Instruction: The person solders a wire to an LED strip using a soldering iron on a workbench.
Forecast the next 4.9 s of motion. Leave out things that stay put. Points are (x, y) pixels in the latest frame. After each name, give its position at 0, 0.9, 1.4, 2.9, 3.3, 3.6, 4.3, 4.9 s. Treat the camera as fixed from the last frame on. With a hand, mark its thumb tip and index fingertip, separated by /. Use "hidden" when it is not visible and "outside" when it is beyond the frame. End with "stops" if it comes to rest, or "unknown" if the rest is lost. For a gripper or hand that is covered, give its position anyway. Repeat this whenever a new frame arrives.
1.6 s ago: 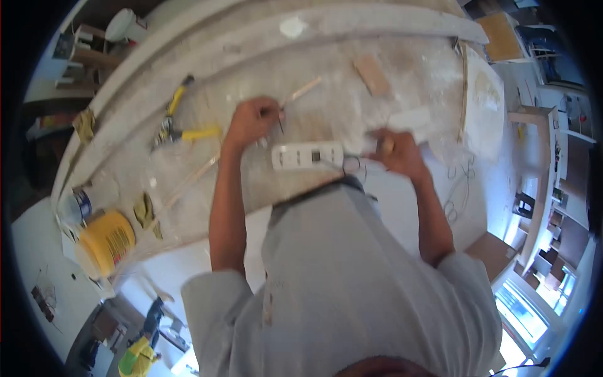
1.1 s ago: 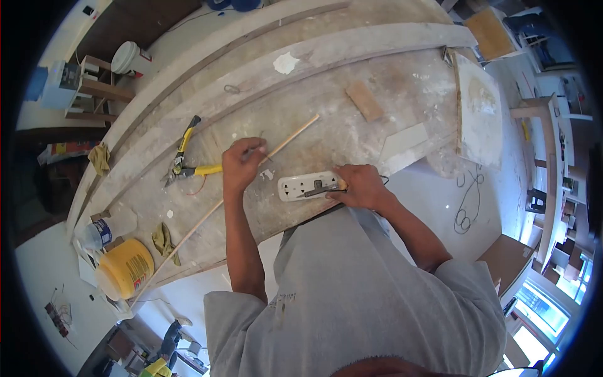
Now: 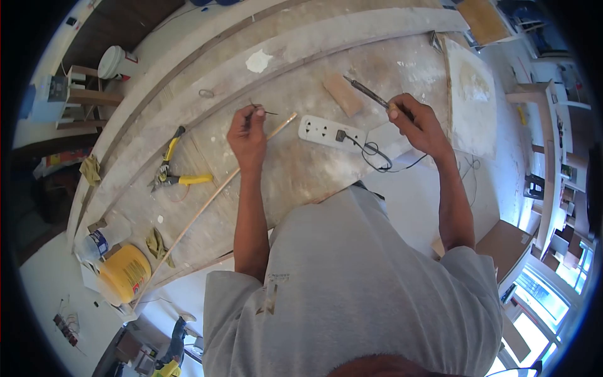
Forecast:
soldering iron with orange handle: (384, 104) (372, 81) (434, 103) (363, 92) (412, 66) (404, 79) (342, 110) (337, 109)
short black wire: (259, 111) (250, 65) hidden (265, 70) (281, 74) (312, 80) (312, 91) (306, 95)
small wooden block: (342, 94) (342, 94) (342, 94) (341, 92) (393, 65) stops
left hand: (260, 109)/(259, 107) (254, 71)/(268, 68) (510, 251)/(556, 286) (266, 69)/(264, 73) (281, 69)/(281, 72) (311, 78)/(310, 77) (312, 90)/(313, 89) (306, 93)/(307, 92)
right hand: (390, 112)/(392, 107) (380, 85)/(377, 86) (436, 110)/(425, 114) (356, 103)/(370, 100) (402, 72)/(413, 73) (403, 92)/(406, 82) (356, 115)/(351, 104) (351, 112)/(346, 100)

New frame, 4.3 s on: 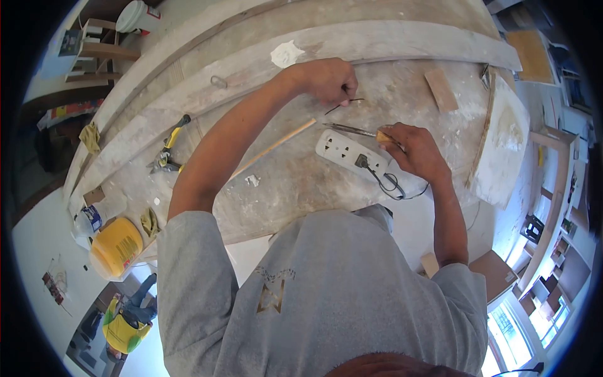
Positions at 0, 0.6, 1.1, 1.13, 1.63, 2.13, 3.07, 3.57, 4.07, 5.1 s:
soldering iron with orange handle: (371, 134) (366, 130) (361, 128) (361, 128) (360, 128) (361, 127) (361, 126) (361, 125) (360, 126) hidden
right hand: (386, 144)/(383, 130) (380, 138)/(378, 123) (377, 138)/(374, 122) stops

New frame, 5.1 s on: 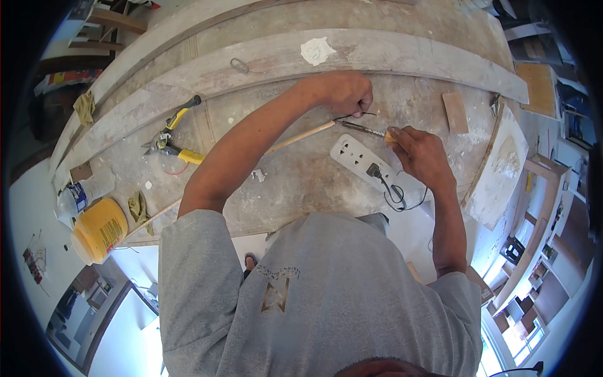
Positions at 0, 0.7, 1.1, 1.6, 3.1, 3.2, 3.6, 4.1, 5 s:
soldering iron with orange handle: hidden (380, 132) (380, 132) (380, 132) (381, 130) (381, 130) (383, 130) (390, 133) (412, 145)
short black wire: hidden (355, 113) (355, 113) (355, 114) hidden hidden (357, 113) (353, 101) (251, 189)

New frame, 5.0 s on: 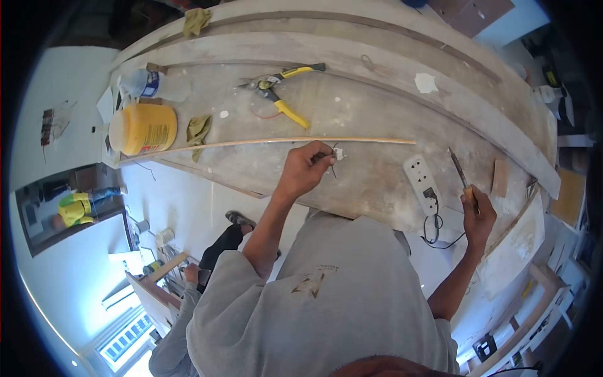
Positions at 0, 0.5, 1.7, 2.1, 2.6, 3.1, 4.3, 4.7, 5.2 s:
soldering iron with orange handle: (465, 185) (472, 199) (512, 199) (511, 209) (493, 226) (493, 232) (471, 175) (523, 160) (505, 129)
short black wire: (332, 158) (317, 148) hidden hidden hidden hidden (272, 157) (286, 152) (319, 142)
left hand: (331, 156)/(329, 154) (316, 153)/(313, 147) (308, 253)/(295, 253) outside unknown
right hand: (466, 194)/(472, 184) (466, 208)/(469, 202) (503, 192)/(503, 199) (504, 203)/(500, 209) (486, 221)/(481, 219) (487, 229)/(482, 229) (467, 178)/(466, 183) (518, 171)/(521, 172) (504, 137)/(508, 141)

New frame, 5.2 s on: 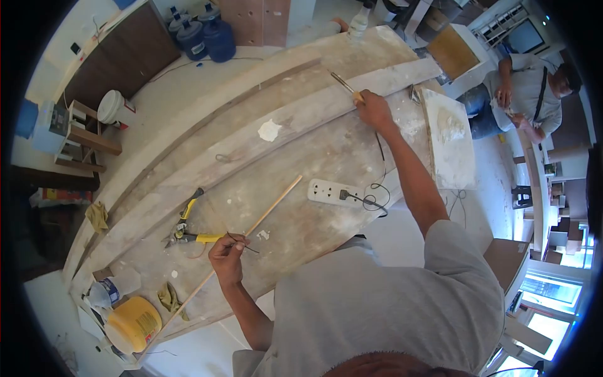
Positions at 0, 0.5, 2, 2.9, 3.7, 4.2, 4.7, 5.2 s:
soldering iron with orange handle: (352, 91) (349, 94) (337, 169) (334, 168) (333, 162) stops
short black wire: (239, 244) (249, 247) (301, 156) stops
left hand: (242, 242)/(239, 241) (248, 241)/(244, 241) (299, 156)/(300, 154) stops
right hand: (356, 98)/(362, 96) (357, 102)/(361, 97) (353, 171)/(348, 163) (349, 169)/(344, 162) (350, 160)/(342, 152) stops

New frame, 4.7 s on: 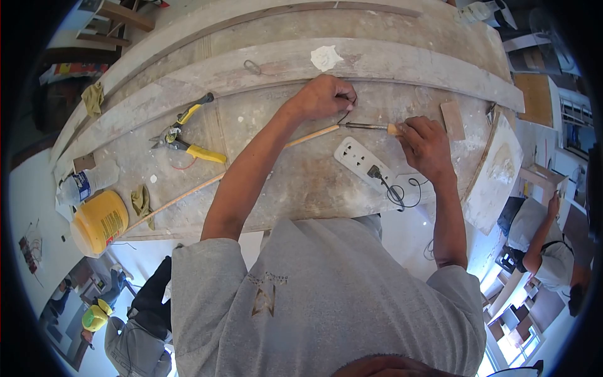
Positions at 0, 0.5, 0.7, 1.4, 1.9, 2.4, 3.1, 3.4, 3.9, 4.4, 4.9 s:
soldering iron with orange handle: (383, 127) (383, 128) (388, 127) (391, 133) (386, 128) (385, 131) (382, 131) (382, 131) (398, 137) (410, 150) (397, 144)
short black wire: (352, 107) (352, 106) (352, 106) (313, 99) (303, 137) (307, 149) (308, 151) (307, 151) (261, 152) (223, 160) (319, 112)
left hand: (348, 106)/(351, 103) (350, 105)/(353, 102) (349, 105)/(352, 101) (319, 106)/(319, 100) (298, 144)/(302, 133) (306, 150)/(305, 138) (305, 149)/(306, 138) (306, 148)/(307, 138) (262, 156)/(265, 151) (214, 159)/(212, 155) (314, 105)/(315, 105)
right hand: (403, 137)/(401, 124) (403, 137)/(402, 125) (407, 136)/(406, 125) (409, 142)/(408, 129) (404, 137)/(402, 124) (403, 138)/(400, 125) (401, 139)/(397, 122) (401, 138)/(397, 123) (410, 146)/(410, 133) (419, 162)/(420, 149) (411, 155)/(411, 141)

